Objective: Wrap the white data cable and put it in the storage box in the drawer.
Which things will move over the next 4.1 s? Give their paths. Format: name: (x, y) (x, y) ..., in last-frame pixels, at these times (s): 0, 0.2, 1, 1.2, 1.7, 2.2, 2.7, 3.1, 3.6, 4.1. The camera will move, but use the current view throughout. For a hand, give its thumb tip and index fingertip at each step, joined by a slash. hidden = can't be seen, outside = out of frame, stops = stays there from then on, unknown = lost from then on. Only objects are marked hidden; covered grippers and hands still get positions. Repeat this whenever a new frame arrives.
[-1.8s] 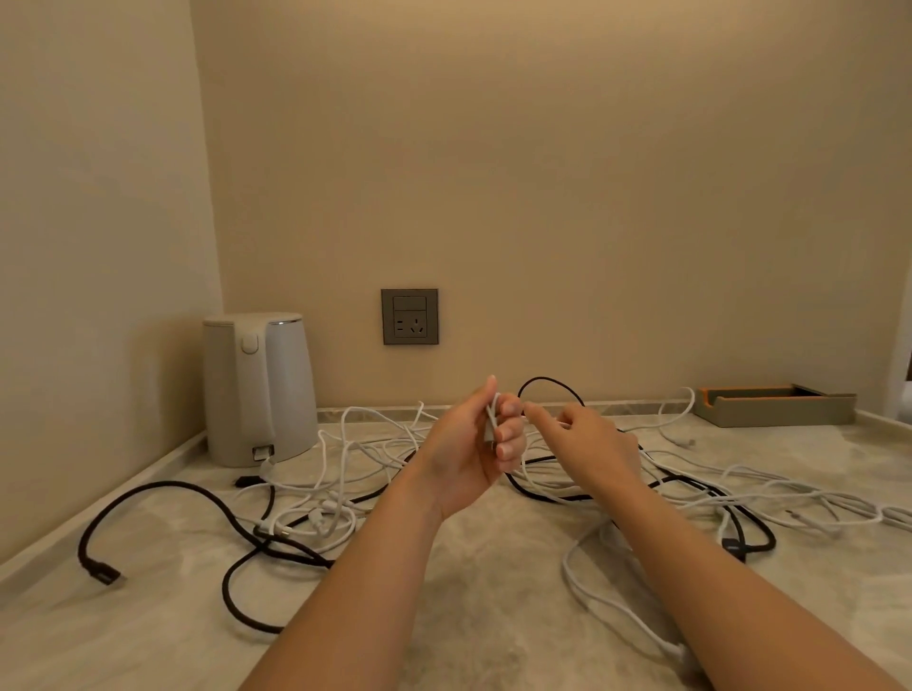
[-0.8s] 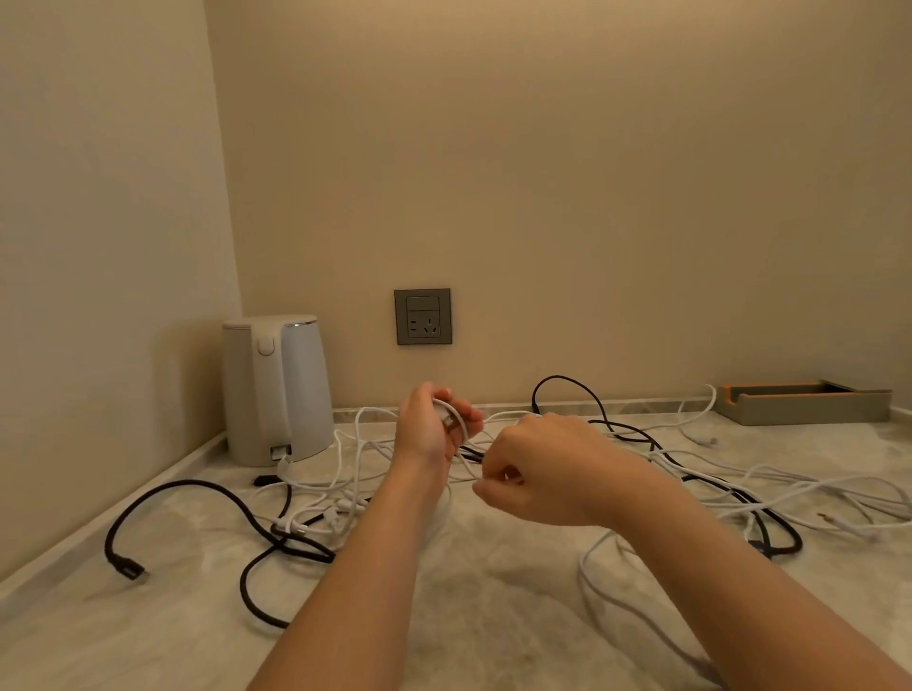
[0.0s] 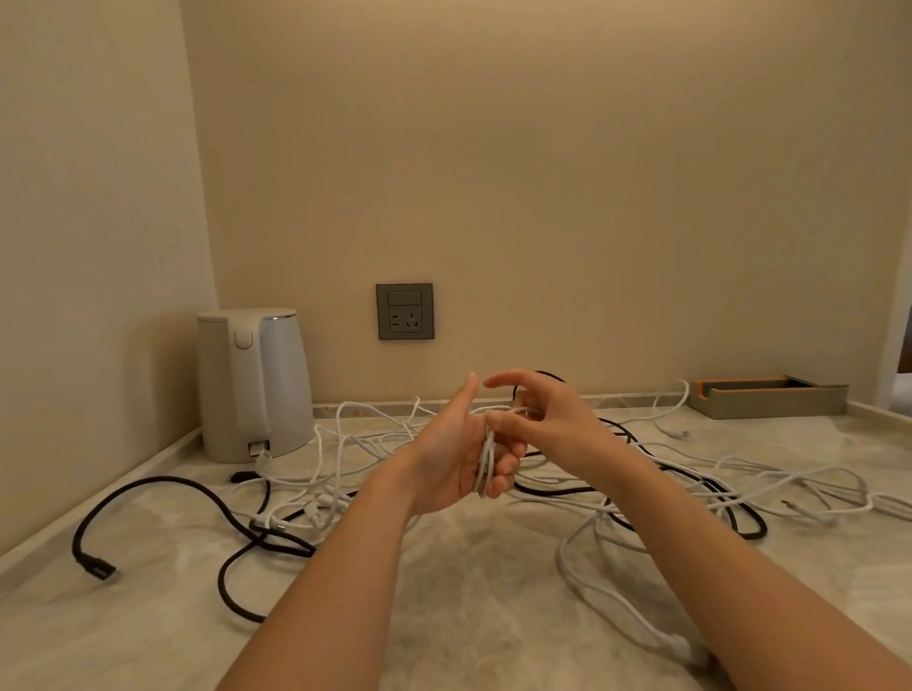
white data cable: (487, 456) (484, 446) (401, 403) (397, 413) (443, 434) (490, 449) (467, 420) (405, 412) (467, 450) (483, 454)
left hand: (481, 371)/(530, 450) (500, 373)/(511, 450) (398, 361)/(406, 379) (379, 364)/(396, 372) (435, 376)/(467, 411) (484, 369)/(520, 447) (467, 350)/(483, 384) (381, 354)/(414, 374) (478, 366)/(492, 448) (482, 363)/(494, 422)
right hand: (485, 415)/(480, 389) (486, 400)/(476, 392) (486, 425)/(498, 468) (443, 490)/(431, 501) (454, 406)/(479, 430) (489, 383)/(512, 412) (480, 411)/(492, 470) (445, 446)/(464, 469) (466, 415)/(482, 409) (484, 392)/(513, 422)

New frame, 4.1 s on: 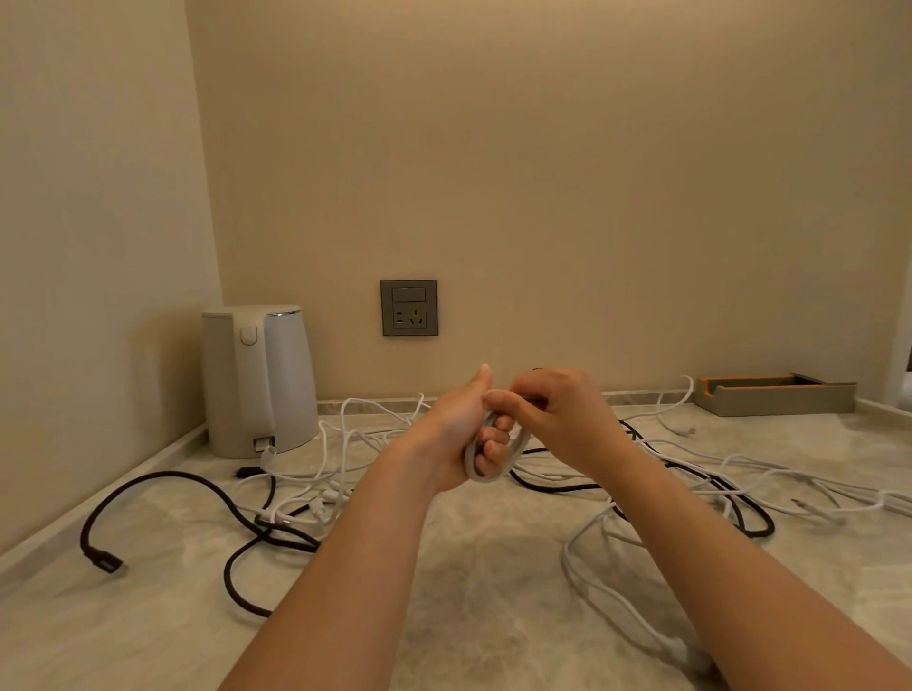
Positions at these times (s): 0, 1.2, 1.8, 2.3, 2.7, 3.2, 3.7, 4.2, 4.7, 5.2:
white data cable: (487, 450) (484, 381) (475, 412) (507, 396) (451, 390) (496, 430) (477, 375) (511, 378) (481, 398) (495, 420)
left hand: (486, 359)/(498, 418) (441, 335)/(459, 386) (451, 361)/(451, 414) (488, 363)/(493, 406) (401, 357)/(419, 404) (484, 395)/(469, 434) (479, 370)/(480, 389) (486, 359)/(512, 394) (453, 358)/(499, 411) (474, 372)/(510, 428)
right hand: (488, 388)/(517, 418) (504, 375)/(513, 421) (466, 405)/(508, 416) (501, 372)/(504, 420) (440, 434)/(460, 459) (477, 419)/(510, 404) (493, 370)/(473, 380) (500, 386)/(502, 405) (490, 384)/(487, 391) (491, 397)/(508, 414)

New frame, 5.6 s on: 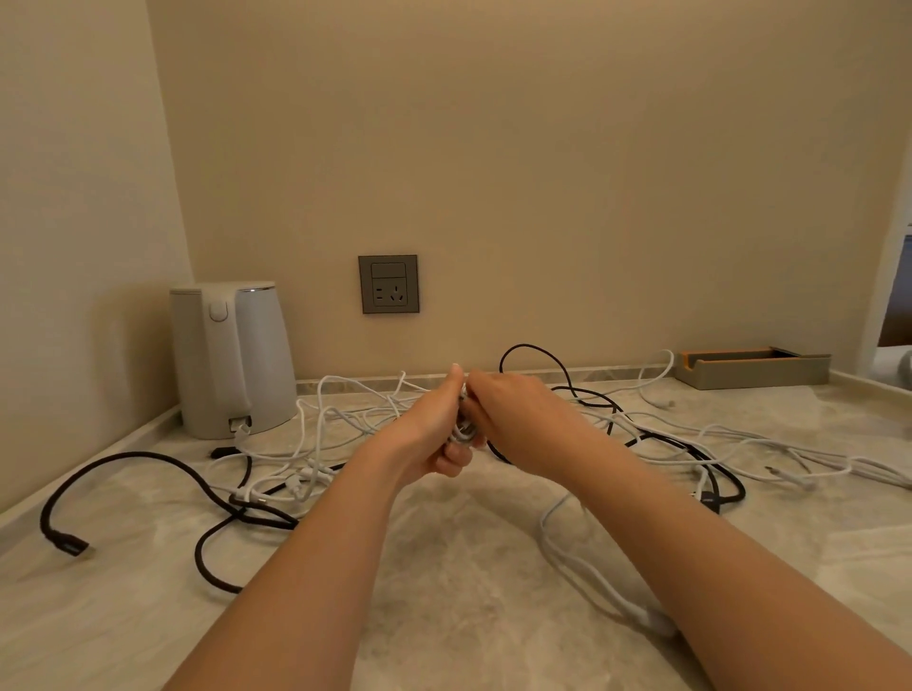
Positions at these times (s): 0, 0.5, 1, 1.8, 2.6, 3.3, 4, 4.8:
white data cable: (465, 413) (474, 407) (460, 370) (475, 361) (485, 360) (681, 516) hidden outside
left hand: (457, 362)/(474, 425) (463, 354)/(484, 412) (444, 330)/(487, 364) (457, 326)/(498, 353) (445, 332)/(493, 354) (566, 443)/(567, 432) outside outside
right hand: (471, 402)/(473, 405) (473, 376)/(487, 405) (460, 358)/(464, 358) (474, 335)/(466, 359) (475, 350)/(476, 319) (571, 470)/(551, 397) outside outside

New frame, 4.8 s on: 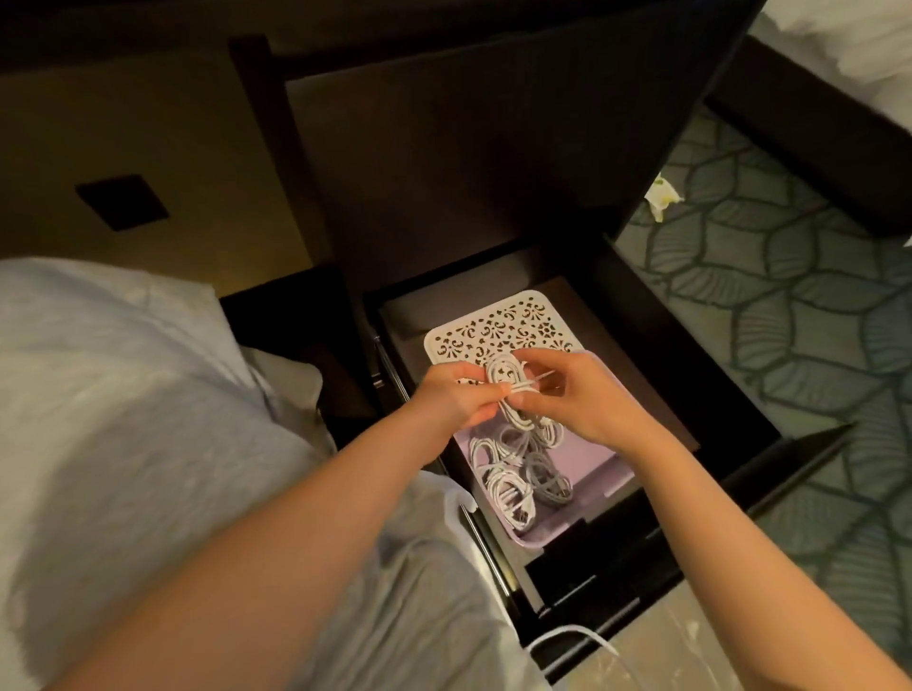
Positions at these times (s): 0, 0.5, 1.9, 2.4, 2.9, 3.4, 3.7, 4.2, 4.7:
white data cable: (513, 389) (512, 408) (490, 455) hidden hidden hidden hidden hidden hidden
left hand: (508, 392)/(492, 382) (510, 412)/(500, 414) (420, 234)/(403, 254) outside outside outside outside outside outside
right hand: (504, 395)/(506, 345) (493, 426)/(509, 406) (451, 231)/(463, 226) outside outside outside outside outside outside

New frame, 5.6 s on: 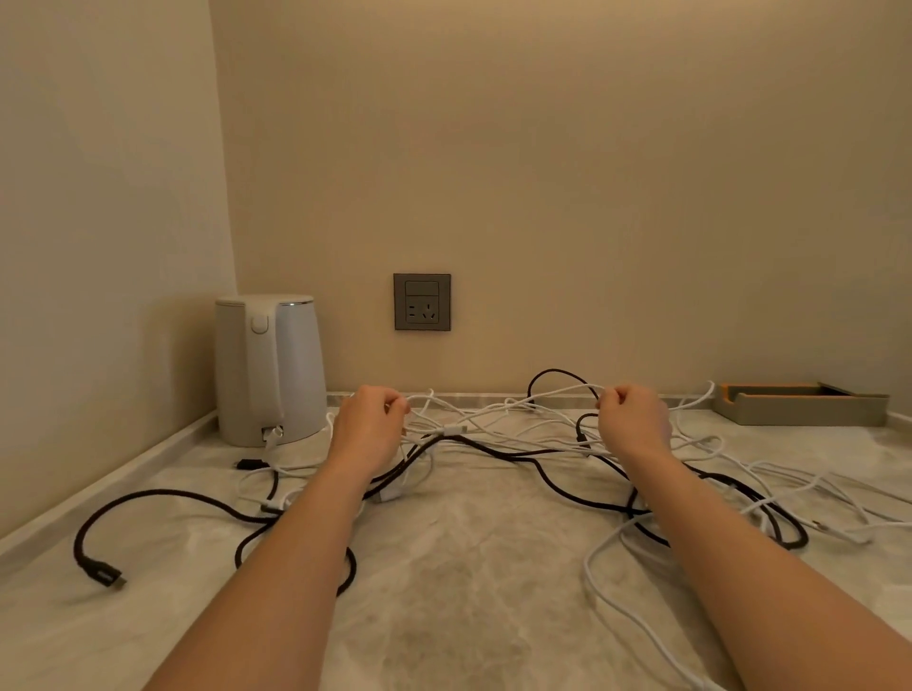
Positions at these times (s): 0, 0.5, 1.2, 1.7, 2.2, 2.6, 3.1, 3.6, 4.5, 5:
white data cable: (570, 389) (559, 361) (482, 353) (485, 352) (483, 357) (458, 413) (495, 388) (478, 404) (433, 424) (480, 416)
thick black cable: (373, 490) (464, 562) (417, 504) (448, 526) (451, 554) stops
left hand: (399, 395)/(413, 413) (433, 397)/(432, 390) (419, 365)/(432, 383) (442, 379)/(452, 392) (410, 331)/(435, 382) (405, 337)/(426, 358) (499, 353)/(508, 418) (504, 355)/(505, 408) (385, 343)/(422, 359) (484, 369)/(509, 408)
right hand: (614, 392)/(597, 413) (585, 373)/(567, 391) (521, 402)/(519, 422) (505, 412)/(515, 438) (548, 388)/(564, 421) (459, 452)/(469, 473) (494, 359)/(498, 383) (485, 395)/(476, 422) (465, 465)/(503, 490) (480, 378)/(480, 387)

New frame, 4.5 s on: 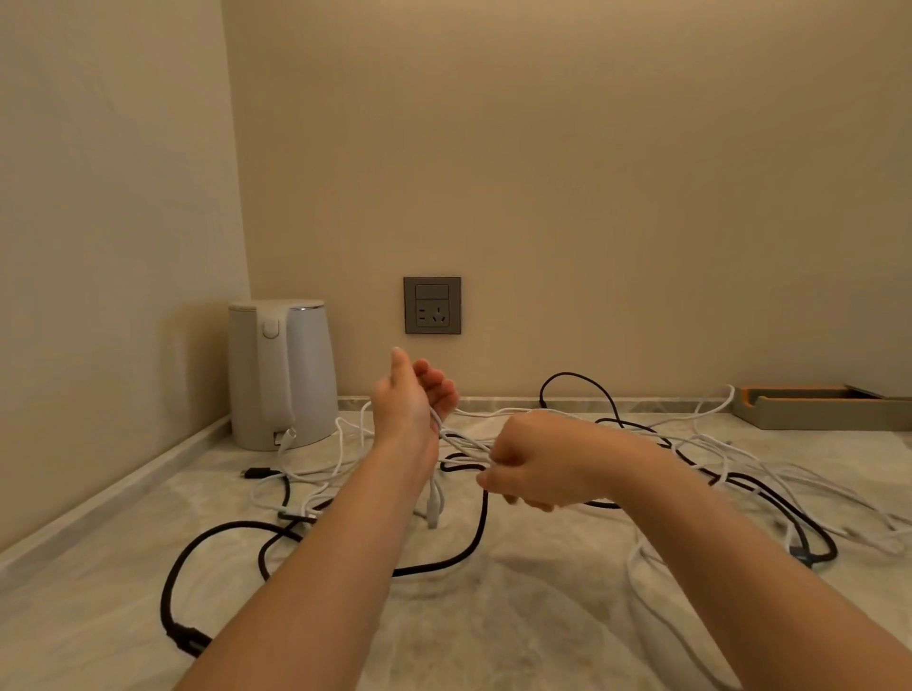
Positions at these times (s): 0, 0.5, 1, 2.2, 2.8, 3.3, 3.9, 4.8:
white data cable: (442, 427) (489, 419) (514, 406) (465, 422) (490, 413) (421, 397) (477, 422) (461, 371)
left hand: (394, 346)/(431, 362) (494, 371)/(519, 411) (525, 365)/(531, 427) (458, 355)/(497, 398) (516, 364)/(520, 426) (394, 333)/(441, 344) (481, 352)/(525, 407) (463, 348)/(469, 395)
right hand: (474, 469)/(513, 495) (488, 381)/(489, 389) (514, 376)/(518, 422) (465, 395)/(482, 410) (507, 373)/(507, 419) (478, 470)/(490, 486) (478, 370)/(486, 387) (550, 390)/(555, 416)

